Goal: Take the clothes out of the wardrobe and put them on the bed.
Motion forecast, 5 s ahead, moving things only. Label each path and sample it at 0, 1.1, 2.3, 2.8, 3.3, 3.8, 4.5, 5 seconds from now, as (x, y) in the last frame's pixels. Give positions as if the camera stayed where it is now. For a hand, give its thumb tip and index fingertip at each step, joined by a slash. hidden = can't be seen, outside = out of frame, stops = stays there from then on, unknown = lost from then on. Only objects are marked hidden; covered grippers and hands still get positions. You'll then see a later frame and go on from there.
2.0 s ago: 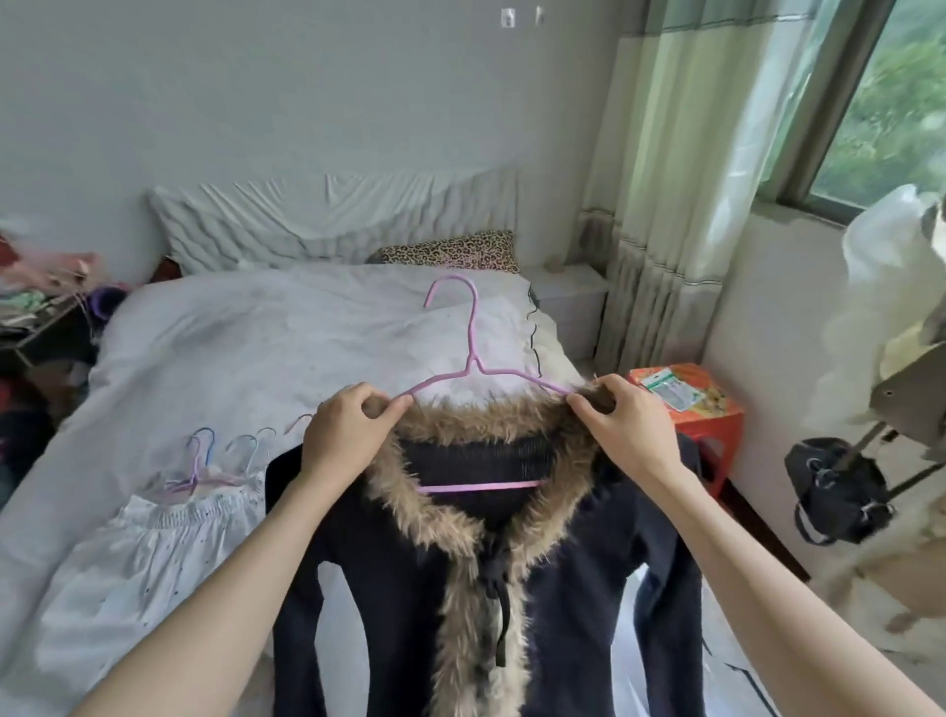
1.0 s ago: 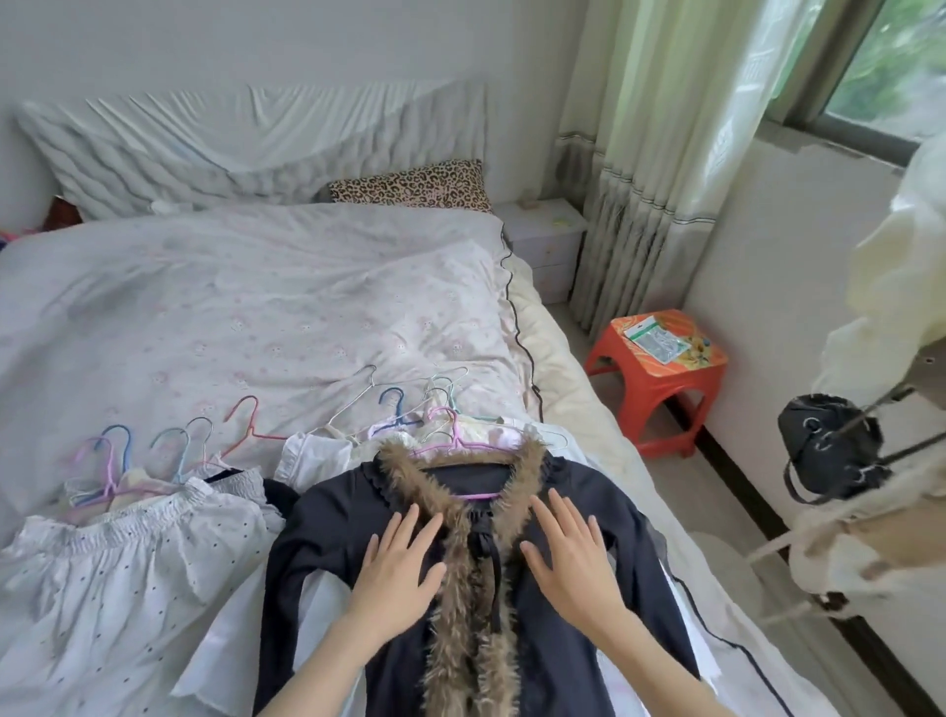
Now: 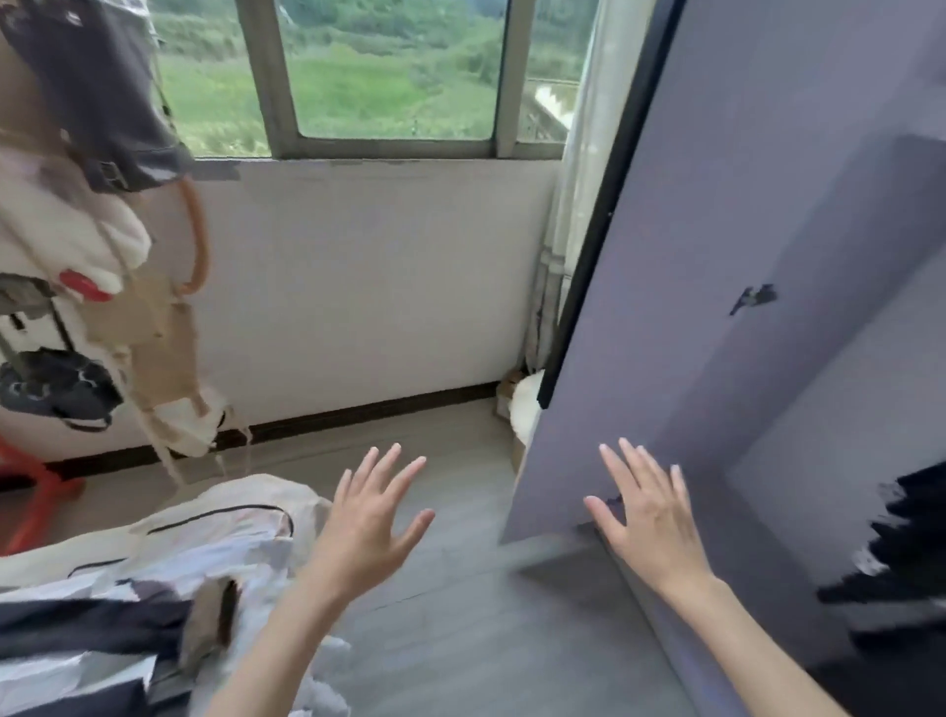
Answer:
black printed T-shirt with star collar on white hanger: hidden outside outside (845, 447) (717, 451) (563, 572) outside hidden
left hand: (431, 510)/(424, 452) outside (927, 339)/(942, 310) (770, 351)/(753, 363) (609, 412)/(604, 420) (367, 611)/(353, 616) unknown
right hand: (588, 502)/(602, 464) outside outside outside (772, 397)/(761, 394) (516, 435)/(517, 439) outside unknown

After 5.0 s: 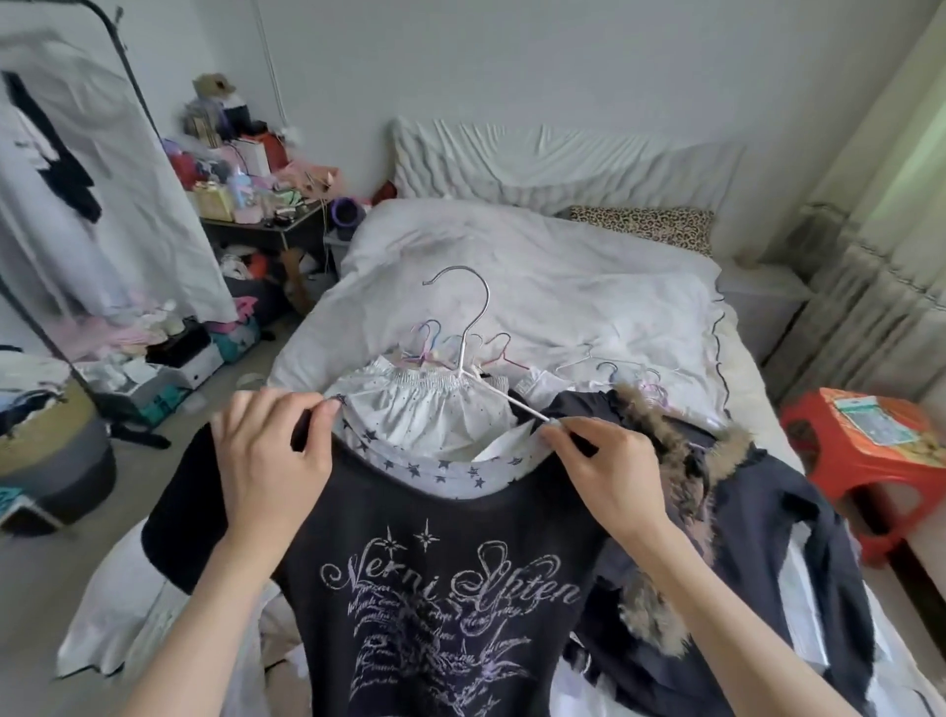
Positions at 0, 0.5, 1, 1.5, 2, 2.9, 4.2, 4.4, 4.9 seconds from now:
black printed T-shirt with star collar on white hanger: (436, 614) (398, 494) (412, 502) (411, 475) stops
left hand: (323, 395)/(315, 405) (344, 330)/(339, 339) (401, 366)/(401, 348) (558, 492)/(568, 482) outside unknown
right hand: (548, 425)/(547, 430) (454, 345)/(457, 355) (470, 365)/(488, 351) (635, 563)/(675, 556) unknown

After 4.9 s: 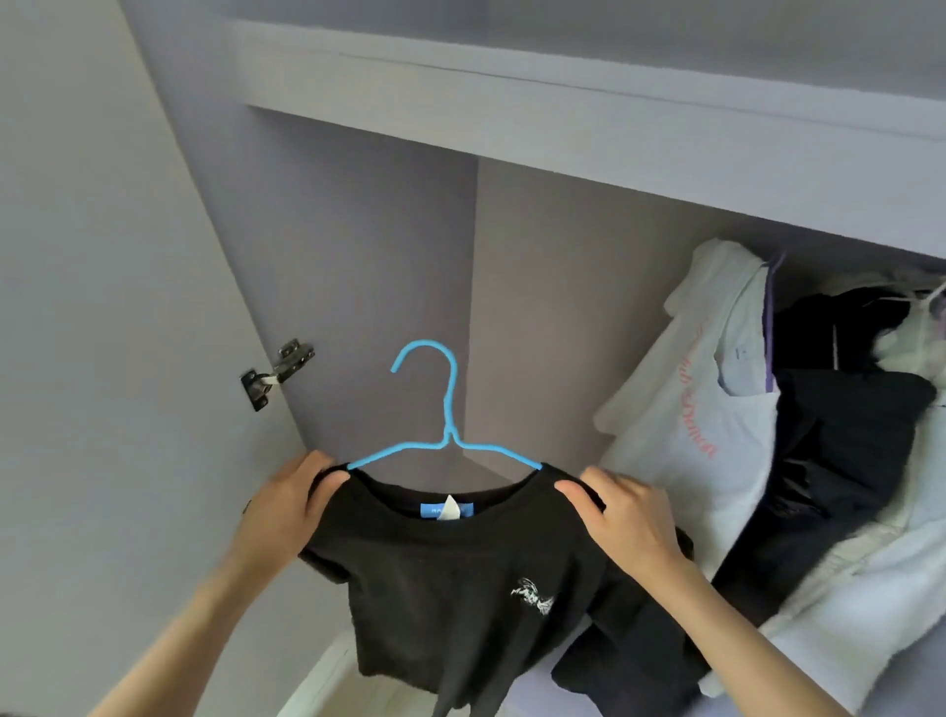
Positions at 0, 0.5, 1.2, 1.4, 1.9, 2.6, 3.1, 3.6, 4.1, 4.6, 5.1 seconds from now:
black T-shirt with butterfly logo on blue hanger: (458, 599) outside hidden hidden hidden hidden hidden hidden hidden hidden hidden
left hand: (338, 469)/(337, 473) outside unknown
right hand: (568, 467)/(597, 499) (312, 620)/(348, 604) unknown

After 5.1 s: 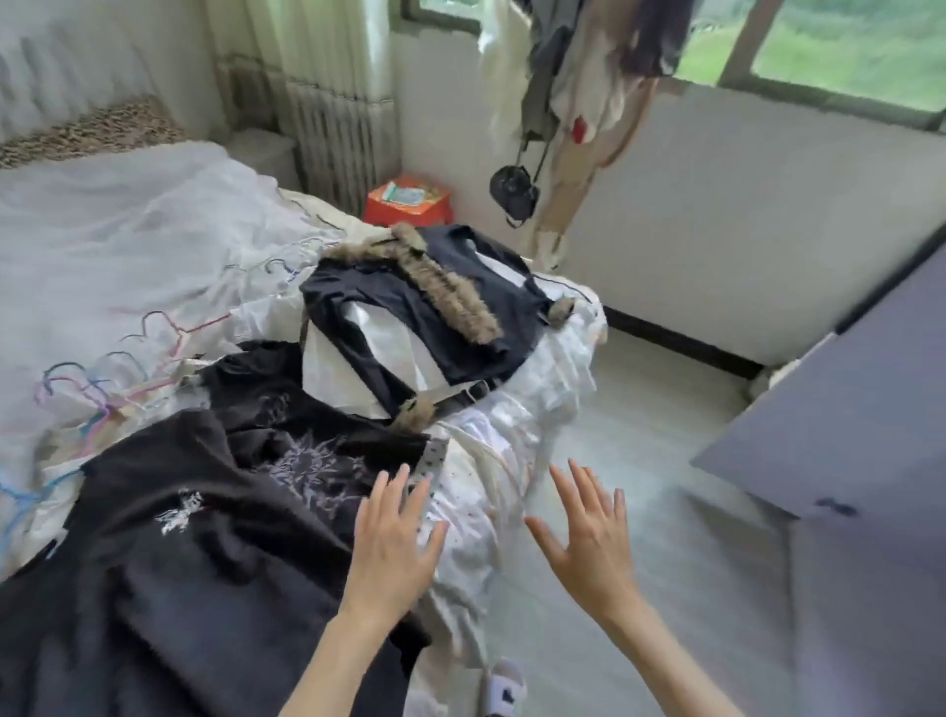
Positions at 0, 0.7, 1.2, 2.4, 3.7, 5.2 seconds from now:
white T-shirt with pink lettering on purple hanger: hidden outside outside outside outside (547, 485)
left hand: (445, 520)/(429, 476) (842, 428)/(830, 405) outside outside outside (430, 429)/(393, 458)
right hand: (532, 501)/(549, 468) outside outside outside outside (632, 352)/(630, 362)

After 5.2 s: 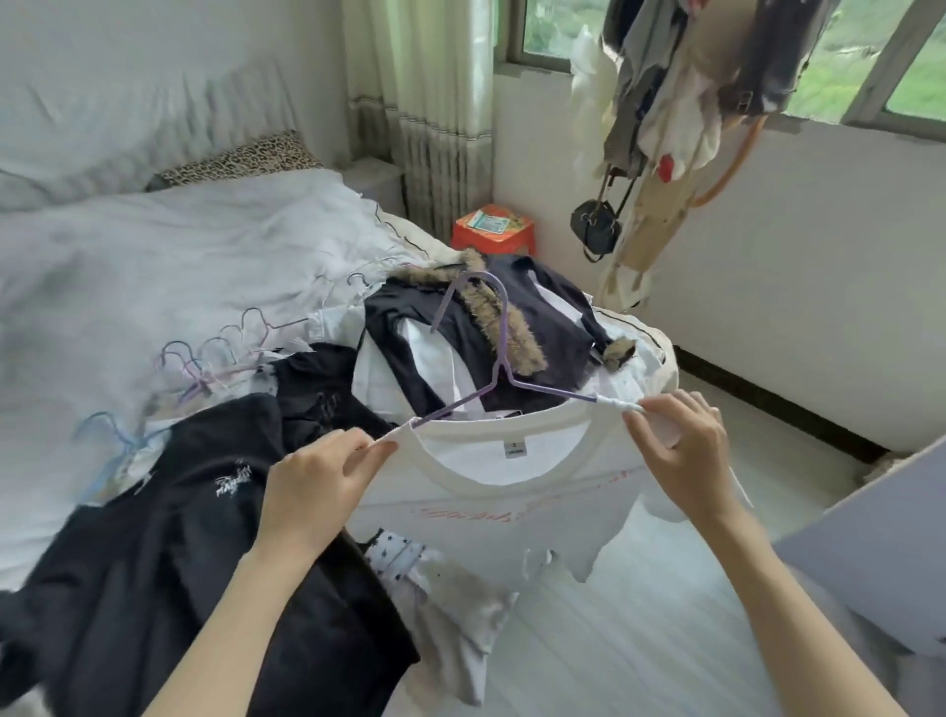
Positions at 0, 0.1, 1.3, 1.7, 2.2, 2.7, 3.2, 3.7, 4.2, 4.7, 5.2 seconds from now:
white T-shirt with pink lettering on purple hanger: (503, 525) (480, 552) (220, 614) (251, 599) (209, 643) stops
left hand: (393, 445)/(368, 467) (351, 493)/(329, 513) outside (71, 537)/(56, 534) (278, 431)/(279, 410) (631, 453)/(628, 427) outside outside outside unknown
right hand: (628, 407)/(633, 417) (599, 427)/(604, 436) (180, 419)/(200, 423) (213, 422)/(224, 400) (330, 432)/(347, 392) (733, 477)/(776, 445) outside outside unknown

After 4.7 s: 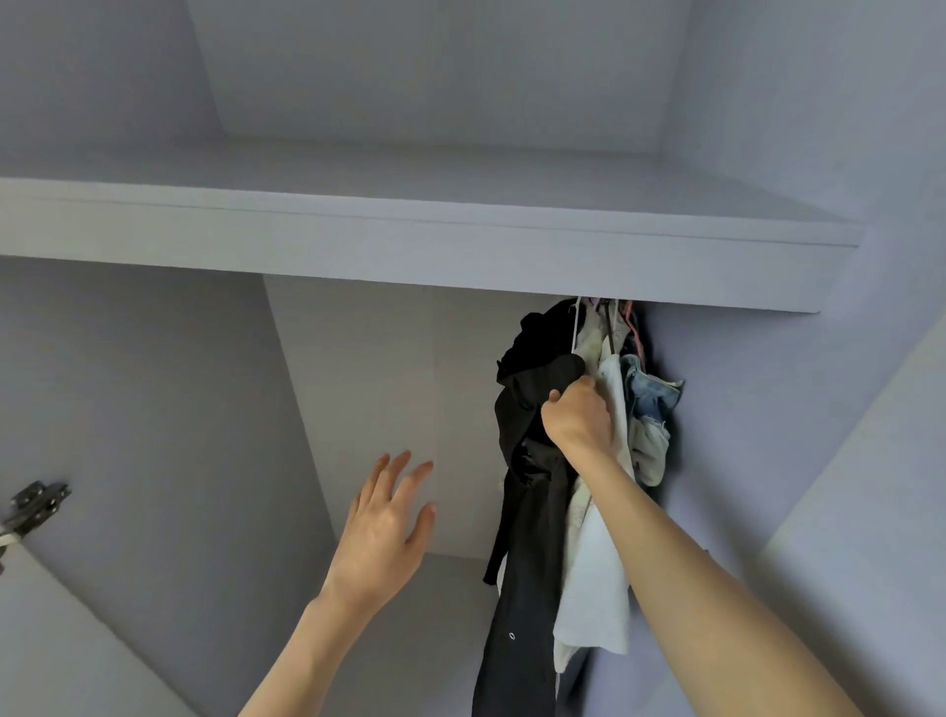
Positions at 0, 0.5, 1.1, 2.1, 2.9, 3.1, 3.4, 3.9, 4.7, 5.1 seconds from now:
black trousers on white hanger: (535, 495) (534, 488) (510, 539) outside hidden hidden hidden hidden hidden hidden
left hand: (430, 501)/(426, 466) (413, 475)/(415, 448) (380, 466)/(382, 427) outside unknown
right hand: (557, 389)/(576, 390) (555, 371)/(570, 372) (499, 463)/(511, 448) (318, 619)/(329, 603) unknown

